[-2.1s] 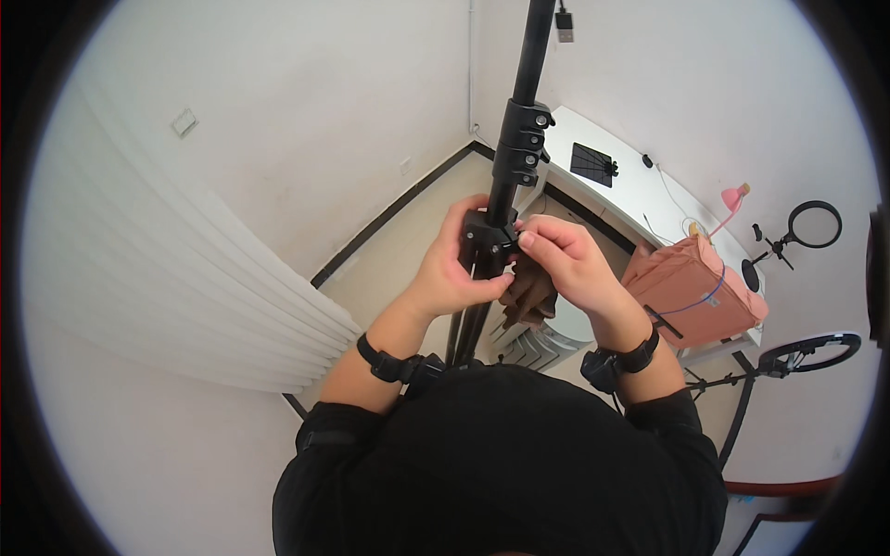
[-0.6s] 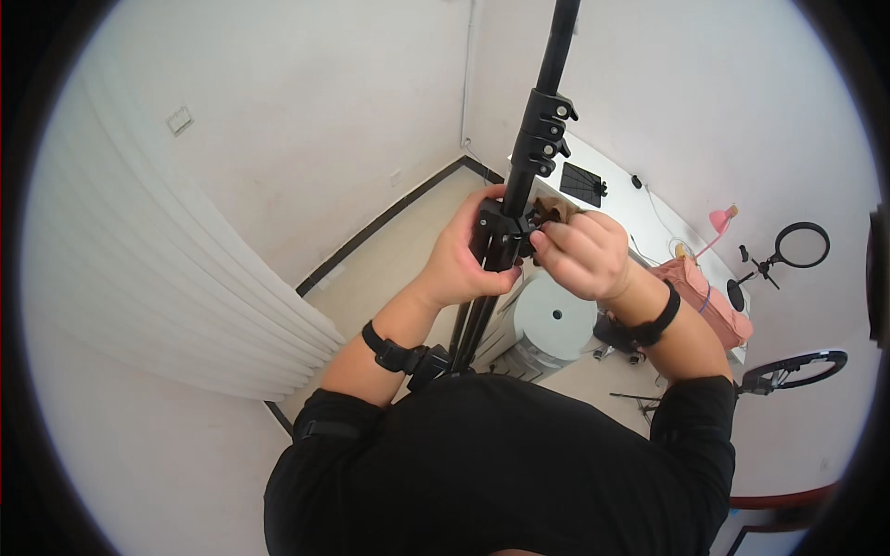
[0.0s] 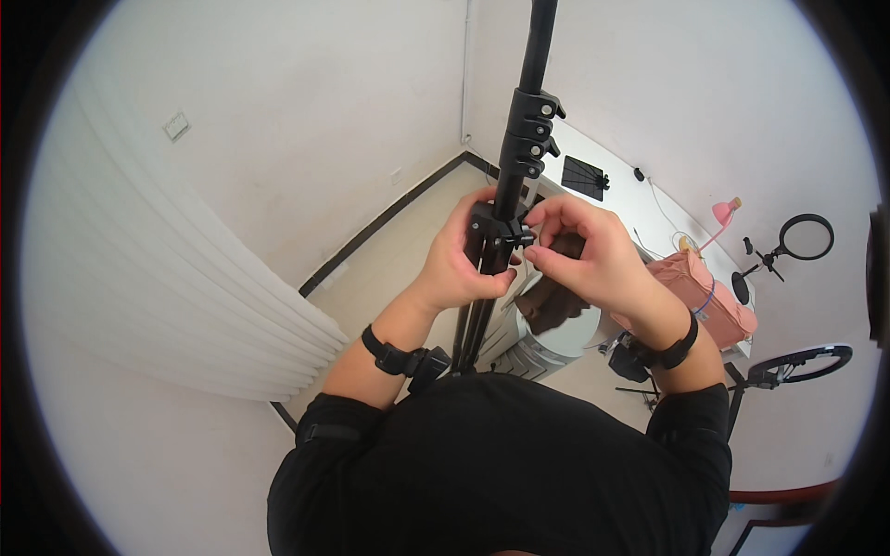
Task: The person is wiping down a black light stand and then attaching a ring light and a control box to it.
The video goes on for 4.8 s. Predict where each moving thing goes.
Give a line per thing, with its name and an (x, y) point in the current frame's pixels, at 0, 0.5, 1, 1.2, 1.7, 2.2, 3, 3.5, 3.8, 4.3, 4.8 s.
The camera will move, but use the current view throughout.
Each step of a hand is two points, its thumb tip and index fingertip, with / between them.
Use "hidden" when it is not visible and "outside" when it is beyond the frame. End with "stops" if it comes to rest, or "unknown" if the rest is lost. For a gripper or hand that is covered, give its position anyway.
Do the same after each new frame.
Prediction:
black light stand with ring light: (509, 188) (515, 189) (517, 184) (512, 180) (513, 181) (508, 183) (512, 186) (513, 165) (552, 90) (580, 89) (580, 94)
brown cloth: (553, 295) (551, 254) (579, 186) (559, 291) (555, 287) (556, 281) (563, 304) (593, 177) (552, 138) (542, 150) (573, 142)
left hand: (512, 266)/(500, 187) (515, 269)/(501, 184) (520, 265)/(507, 176) (516, 259)/(500, 174) (517, 263)/(502, 174) (516, 261)/(501, 174) (518, 261)/(505, 179) (519, 252)/(498, 189) (522, 246)/(499, 197) (511, 240)/(496, 201) (515, 257)/(499, 223)
right hand: (536, 245)/(539, 224) (539, 246)/(542, 228) (544, 231)/(546, 225) (538, 231)/(539, 217) (538, 243)/(541, 221) (540, 223)/(541, 211) (537, 245)/(536, 228) (638, 147)/(619, 108) (552, 135)/(577, 64) (556, 118)/(562, 85) (576, 122)/(597, 96)

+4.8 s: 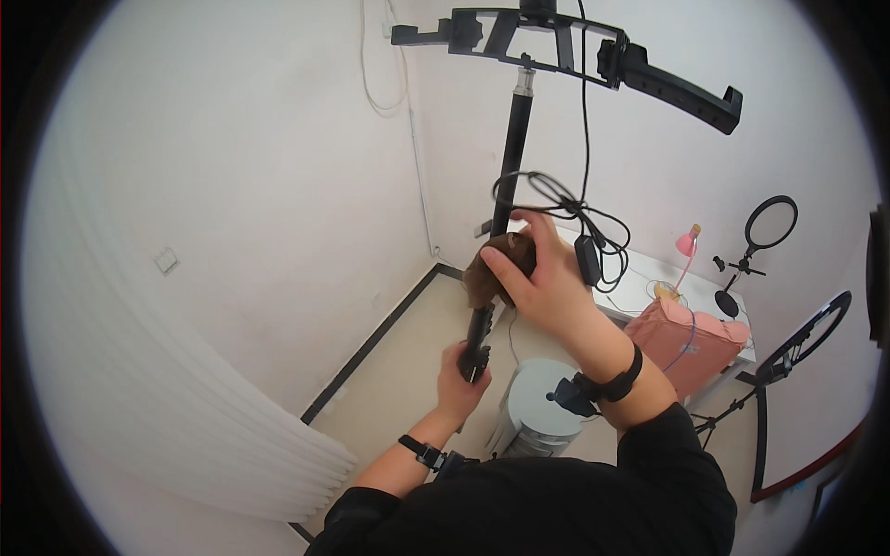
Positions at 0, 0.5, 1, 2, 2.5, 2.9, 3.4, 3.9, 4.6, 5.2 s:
black light stand with ring light: (503, 208) (512, 227) (501, 276) (434, 316) (435, 351) (451, 375) (448, 396) (442, 387) stops
brown cloth: (495, 267) (497, 295) (483, 359) (568, 324) (529, 277) (523, 296) (508, 358) (504, 358) (488, 328) (467, 328)
left hand: (488, 363)/(465, 337) (480, 374)/(476, 337) (488, 249)/(517, 236) (448, 321)/(454, 324) (442, 354)/(447, 355) (452, 375)/(454, 373) (449, 402)/(453, 394) (403, 404)/(396, 384) (405, 359)/(397, 358) (393, 358)/(388, 355)
right hand: (492, 250)/(509, 217) (494, 263)/(496, 264) (479, 337)/(480, 337) (582, 320)/(586, 275) (558, 263)/(553, 236) (544, 277)/(543, 252) (489, 359)/(491, 335) (486, 356)/(486, 333) (491, 306)/(496, 291) (470, 332)/(473, 303)

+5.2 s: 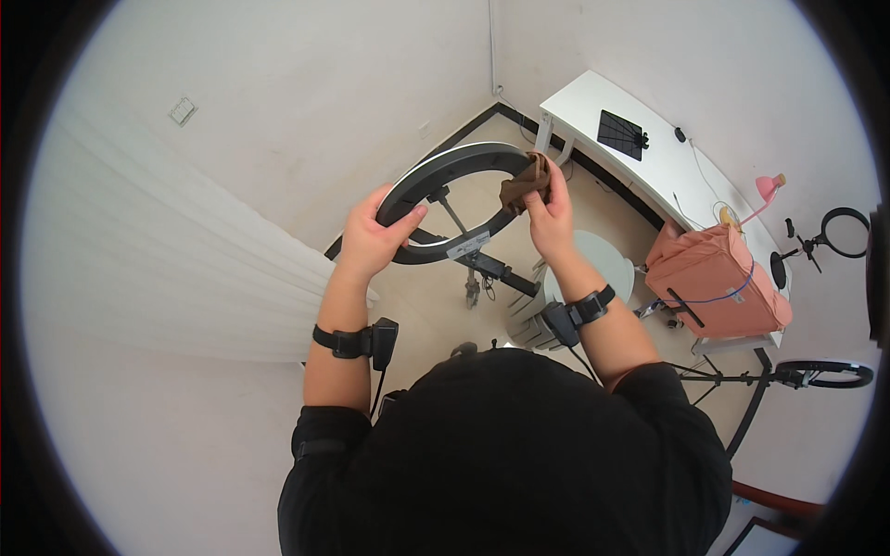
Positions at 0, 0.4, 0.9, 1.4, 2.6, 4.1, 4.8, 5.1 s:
black light stand with ring light: (473, 257) (467, 261) (457, 249) (452, 251) (448, 227) (418, 229) (453, 228) (444, 225)
brown cloth: (524, 183) (430, 155) (506, 165) (423, 170) (430, 263) (440, 224) (496, 177) (471, 215)
left hand: (424, 205)/(418, 201) (426, 206)/(421, 196) (417, 199)/(413, 190) (422, 194)/(415, 185) (384, 154)/(418, 170) (384, 151)/(413, 172) (376, 152)/(404, 176) (377, 149)/(405, 174)
right hand: (526, 189)/(538, 154) (434, 194)/(399, 162) (507, 177)/(514, 130) (446, 165)/(414, 140) (456, 275)/(431, 254) (453, 231)/(437, 208) (494, 172)/(505, 159) (474, 210)/(478, 195)

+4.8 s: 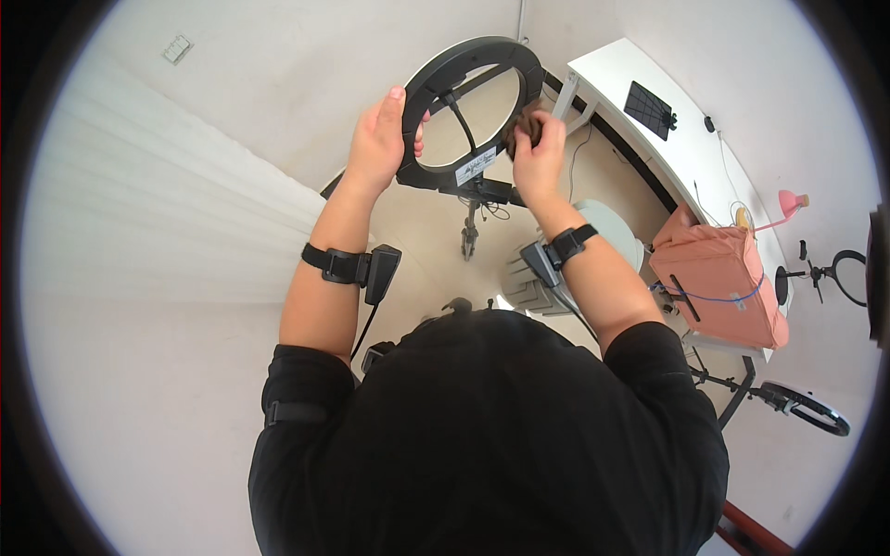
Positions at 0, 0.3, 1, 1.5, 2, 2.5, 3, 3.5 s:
black light stand with ring light: (473, 181) (464, 177) (469, 181) (471, 182) (472, 181) (474, 188) (458, 186) (481, 156)
brown cloth: (524, 131) (491, 167) (496, 135) (527, 97) (524, 141) (509, 165) (477, 182) (442, 192)
right hand: (524, 125)/(538, 113) (494, 162)/(501, 146) (518, 159)/(489, 135) (547, 126)/(521, 96) (537, 166)/(528, 135) (513, 162)/(519, 143) (479, 175)/(478, 163) (445, 188)/(438, 167)

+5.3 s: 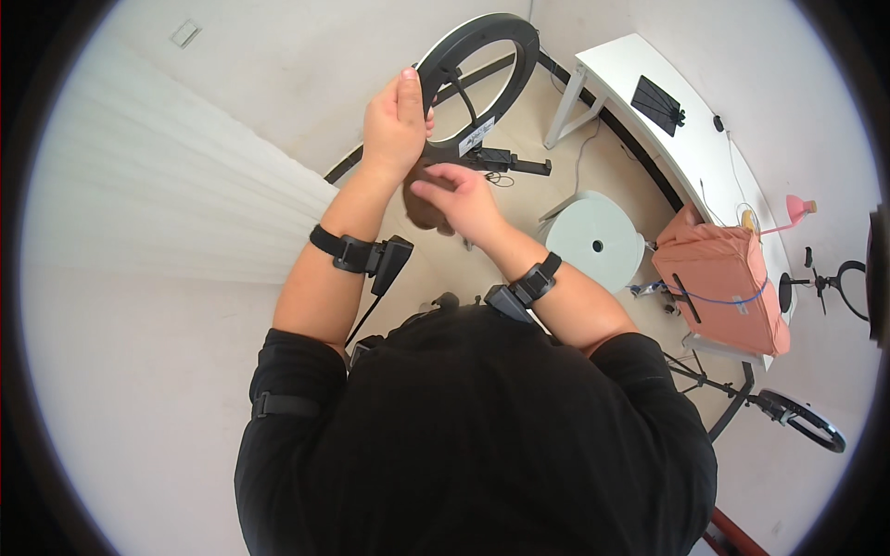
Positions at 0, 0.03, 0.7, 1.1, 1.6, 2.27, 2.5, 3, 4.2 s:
black light stand with ring light: (474, 150) (474, 150) (459, 86) (478, 153) (471, 153) (464, 156) (469, 162) (468, 156) (458, 163)
brown cloth: (424, 202) (421, 206) (449, 158) (527, 117) (503, 110) (471, 29) (498, 32) (566, 137) (515, 194)
right hand: (418, 183)/(421, 181) (413, 189)/(416, 185) (449, 114)/(452, 123) (535, 99)/(537, 93) (484, 106)/(511, 96) (485, 60)/(465, 25) (497, 53)/(506, 14) (554, 126)/(570, 113) (490, 166)/(501, 157)

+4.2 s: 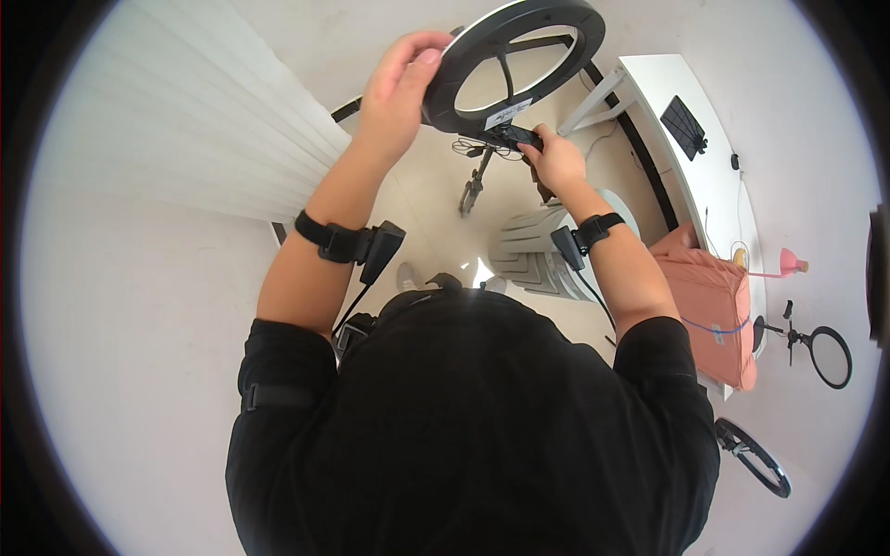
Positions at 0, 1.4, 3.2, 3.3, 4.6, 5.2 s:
black light stand with ring light: (501, 133) (499, 75) (578, 75) (580, 76) (551, 104) (526, 81)
brown cloth: (541, 178) (767, 153) (702, 361) (700, 359) (684, 345) (621, 249)
left hand: (436, 47)/(450, 37) (502, 122)/(477, 96) (623, 96)/(596, 112) (623, 98)/(595, 113) (647, 49)/(616, 71) outside/(552, 18)
right hand: (522, 143)/(535, 137) (773, 121)/(796, 110) (565, 146)/(557, 154) (566, 145)/(557, 155) (513, 158)/(526, 161) (565, 168)/(569, 167)

